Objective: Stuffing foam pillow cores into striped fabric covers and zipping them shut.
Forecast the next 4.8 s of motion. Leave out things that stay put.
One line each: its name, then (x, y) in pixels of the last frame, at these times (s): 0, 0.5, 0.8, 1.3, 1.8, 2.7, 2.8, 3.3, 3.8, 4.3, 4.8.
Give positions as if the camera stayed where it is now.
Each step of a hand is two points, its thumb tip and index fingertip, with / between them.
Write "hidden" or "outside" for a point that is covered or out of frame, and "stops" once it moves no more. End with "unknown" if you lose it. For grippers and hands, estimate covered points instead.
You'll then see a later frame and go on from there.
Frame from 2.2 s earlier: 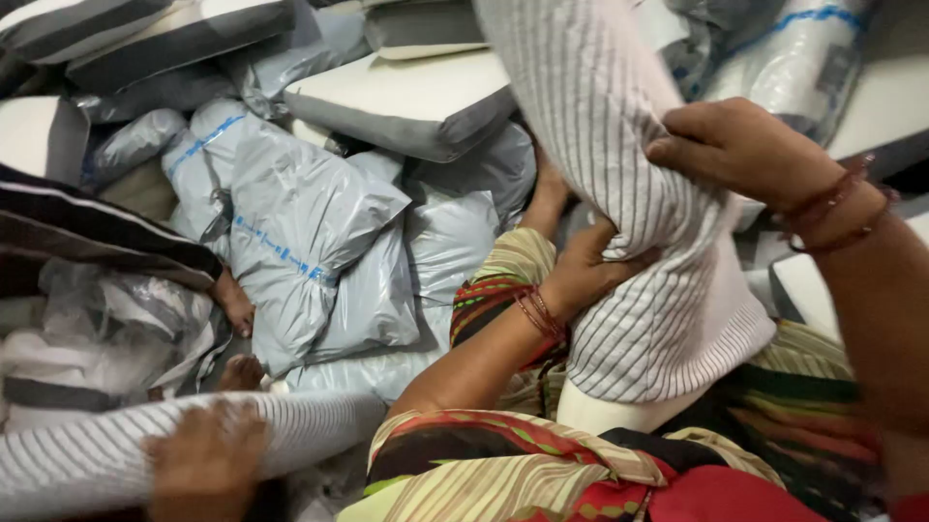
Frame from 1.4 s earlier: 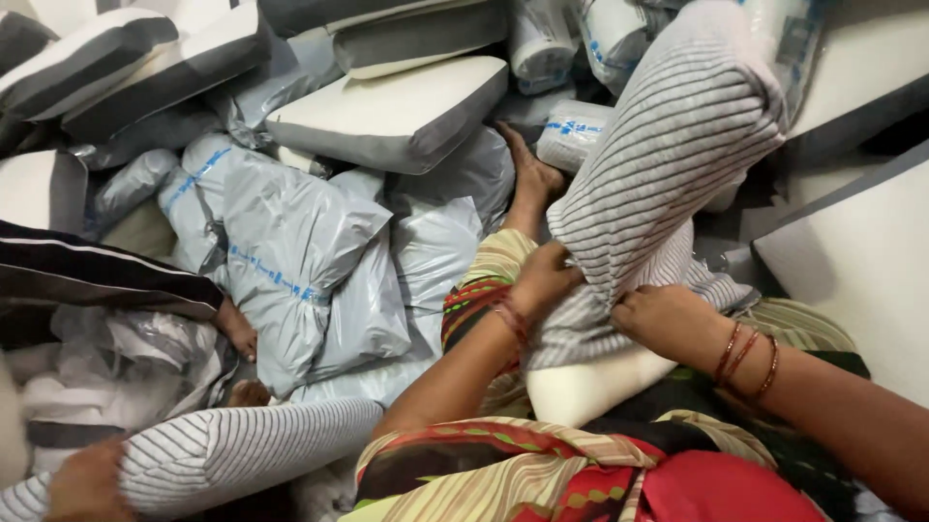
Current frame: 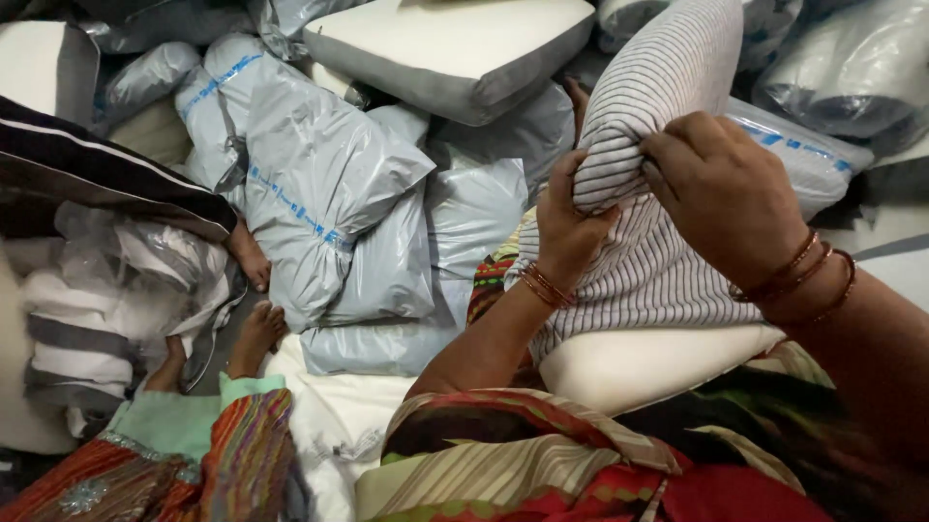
striped fabric pillow cover: (660, 218) (667, 243) (625, 220) (617, 187) (622, 192) (738, 129) (736, 127) (711, 136) (640, 159) (597, 192) (577, 188)
cream foam pillow core: (646, 365) (641, 363) (634, 372) (629, 355) (661, 340) (769, 231) (767, 230) (715, 252) hidden hidden hidden
left hand: (624, 202)/(588, 153) (630, 212)/(597, 140) (574, 171)/(546, 115) (510, 232)/(521, 223) (576, 226)/(550, 180) (688, 222)/(685, 174) (683, 218)/(687, 175) (683, 232)/(682, 201) (592, 300)/(589, 280) (561, 308)/(565, 268) (591, 314)/(589, 299)
right hand: (643, 172)/(645, 149) (625, 164)/(637, 159) (652, 75)/(661, 81) (626, 285)/(626, 236) (671, 282)/(682, 242) (732, 269)/(833, 225) (722, 271)/(823, 226) (688, 264)/(725, 224) (586, 257)/(586, 221) (542, 324)/(534, 309) (622, 282)/(617, 265)

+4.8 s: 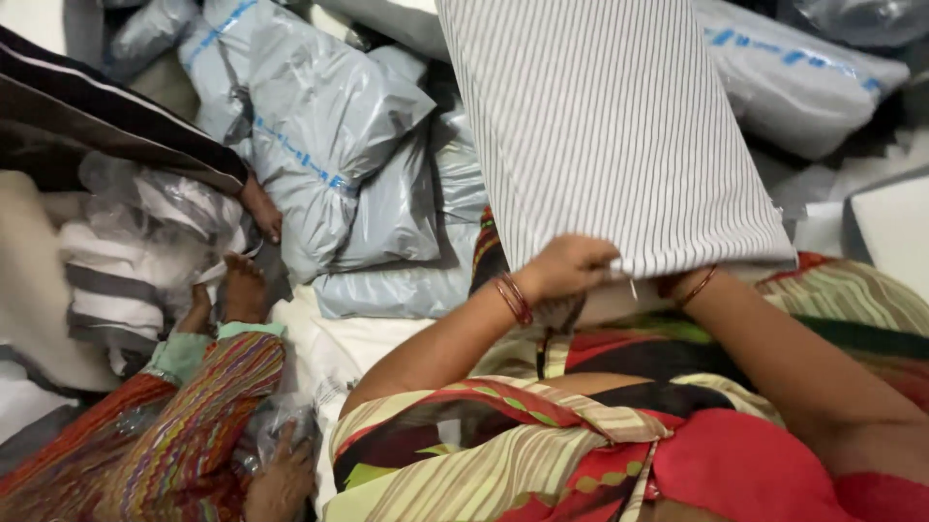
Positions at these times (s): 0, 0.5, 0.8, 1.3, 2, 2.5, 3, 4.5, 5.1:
striped fabric pillow cover: (602, 130) (595, 151) (590, 162) (584, 161) (634, 177) (727, 147) (805, 115) (884, 82) (859, 108)
left hand: (616, 277)/(615, 259) (642, 339)/(636, 320) (634, 324)/(634, 292) (601, 295)/(609, 289) (542, 237)/(540, 228) (699, 209)/(702, 166) (897, 148)/(888, 126) (754, 87)/(755, 74) (769, 122)/(758, 112)
right hand: (653, 236)/(648, 216) (673, 213)/(674, 194) (706, 255)/(713, 238) (650, 281)/(660, 241) (590, 301)/(577, 281) unknown

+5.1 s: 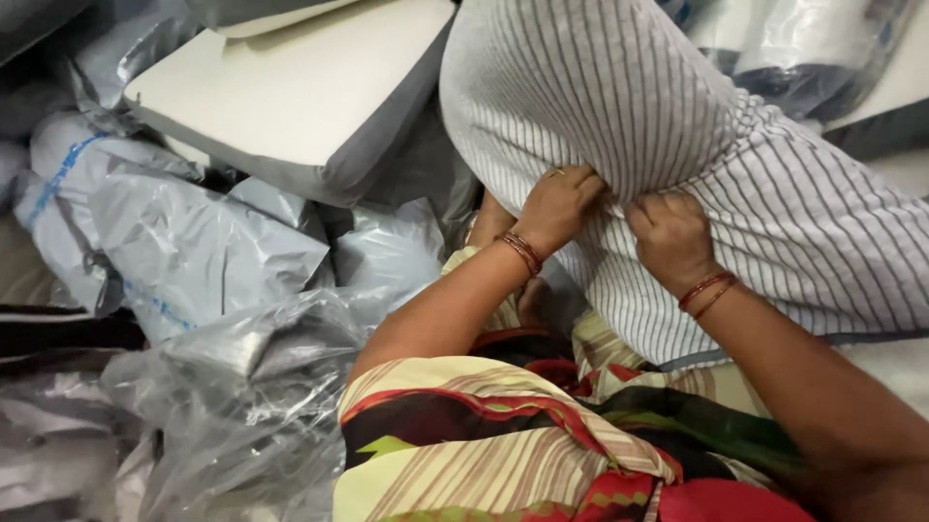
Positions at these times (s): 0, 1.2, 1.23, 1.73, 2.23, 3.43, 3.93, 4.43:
striped fabric pillow cover: (660, 174) (688, 195) (688, 197) (657, 142) (674, 183) (525, 156) (651, 154) (714, 243)
cream foam pillow core: hidden hidden hidden hidden hidden (536, 311) (682, 351) (715, 391)
left hand: (605, 192)/(594, 186) (526, 160)/(518, 176) (526, 159)/(519, 176) (533, 200)/(518, 191) (561, 236)/(588, 246) (382, 225)/(396, 202) (636, 191)/(662, 157) (684, 177)/(716, 144)
right hand: (641, 219)/(633, 209) (632, 235)/(623, 228) (631, 235)/(623, 227) (684, 109)/(695, 72) (885, 191)/outside (680, 263)/(674, 245) (738, 297)/(742, 264) (751, 406)/(783, 410)

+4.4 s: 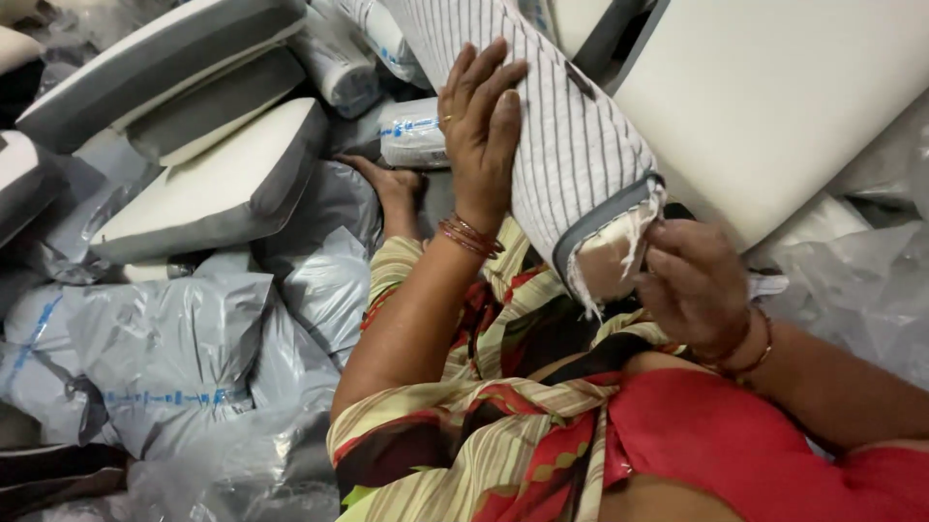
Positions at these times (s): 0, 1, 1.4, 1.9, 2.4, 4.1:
striped fabric pillow cover: (552, 138) (548, 67) (559, 99) (560, 124) (513, 120) (588, 112)
cream foam pillow core: (610, 261) (622, 255) (634, 270) (633, 282) (607, 273) (653, 254)
left hand: (513, 100)/(525, 70) (604, 201)/(592, 186) (601, 242)/(588, 225) (593, 272)/(582, 259) (607, 245)/(552, 203) (663, 233)/(653, 221)
right hand: (648, 267)/(658, 249) (617, 213)/(651, 176) (613, 203)/(613, 176) (614, 216)/(635, 163) (566, 230)/(579, 189) unknown

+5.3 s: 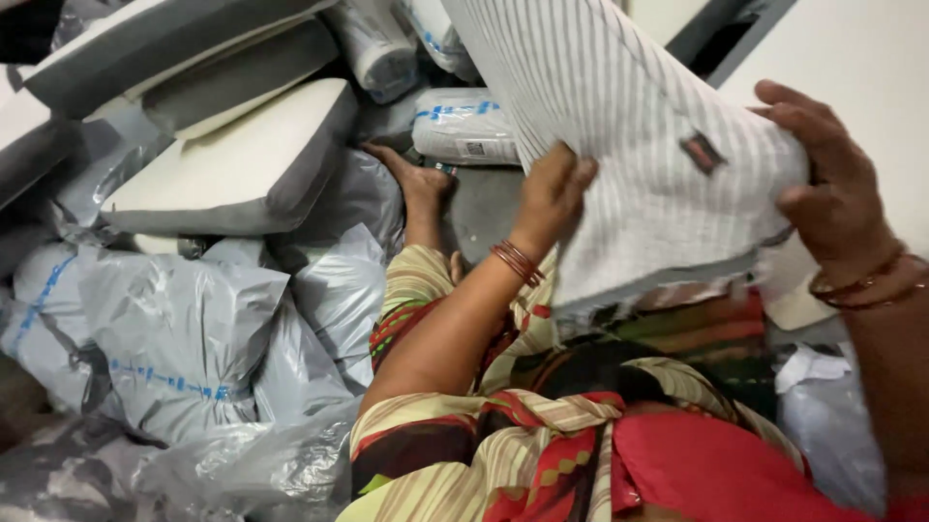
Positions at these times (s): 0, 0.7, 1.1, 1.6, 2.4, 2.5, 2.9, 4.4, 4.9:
striped fabric pillow cover: (639, 152) (582, 123) (589, 120) (729, 124) (683, 145) (659, 148) (550, 163) (559, 195) (504, 159)
cream foam pillow core: hidden (633, 263) (656, 281) hidden hidden hidden (501, 277) hidden (594, 249)
left hand: (597, 178)/(573, 189) (536, 187)/(523, 161) (605, 225)/(569, 160) (733, 292)/(761, 237) (577, 251)/(581, 232) (550, 241)/(553, 236) (410, 191)/(409, 148) (532, 240)/(496, 211) (580, 242)/(550, 218)
right hand: (737, 218)/(740, 133) (630, 201)/(699, 132) (628, 206)/(732, 101) outside (840, 220)/(901, 183) (807, 222)/(861, 183) (618, 297)/(614, 267) (616, 161)/(599, 140) (607, 202)/(603, 137)

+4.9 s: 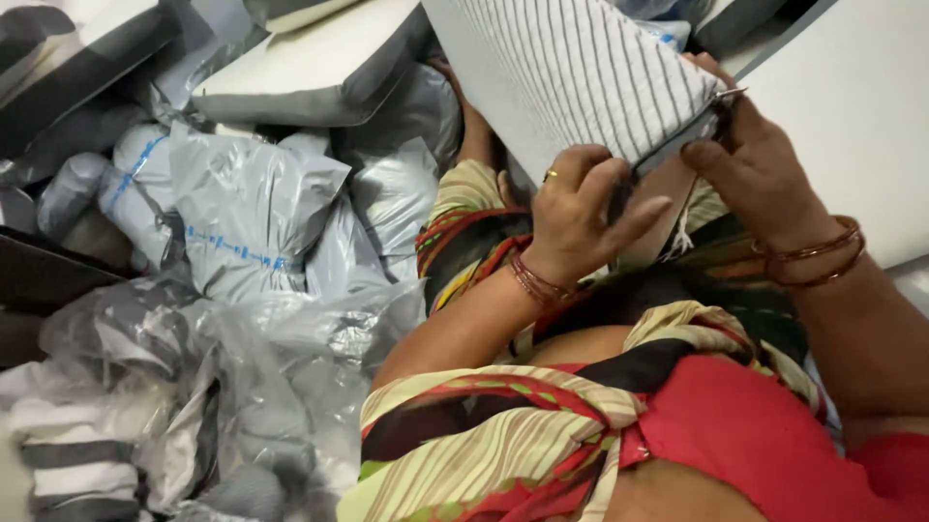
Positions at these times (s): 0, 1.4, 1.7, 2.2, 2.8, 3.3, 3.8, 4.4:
striped fabric pillow cover: (573, 87) (579, 113) (574, 108) (550, 91) (560, 94) stops
cream foam pillow core: (660, 203) (643, 253) (638, 259) (640, 263) (656, 267) (655, 263) (658, 267) (672, 268)
left hand: (647, 194)/(616, 162) (624, 227)/(618, 207) (630, 221)/(623, 208) (642, 151)/(681, 121) (677, 176)/(683, 163) (683, 189)/(693, 167) (690, 190)/(699, 172) (690, 203)/(742, 161)
right hand: (686, 150)/(698, 69) (668, 201)/(691, 113) (640, 178)/(681, 132) (667, 187)/(703, 167) (713, 217)/(708, 178) (703, 208)/(709, 188) (709, 223)/(712, 187) (709, 188)/(735, 182)

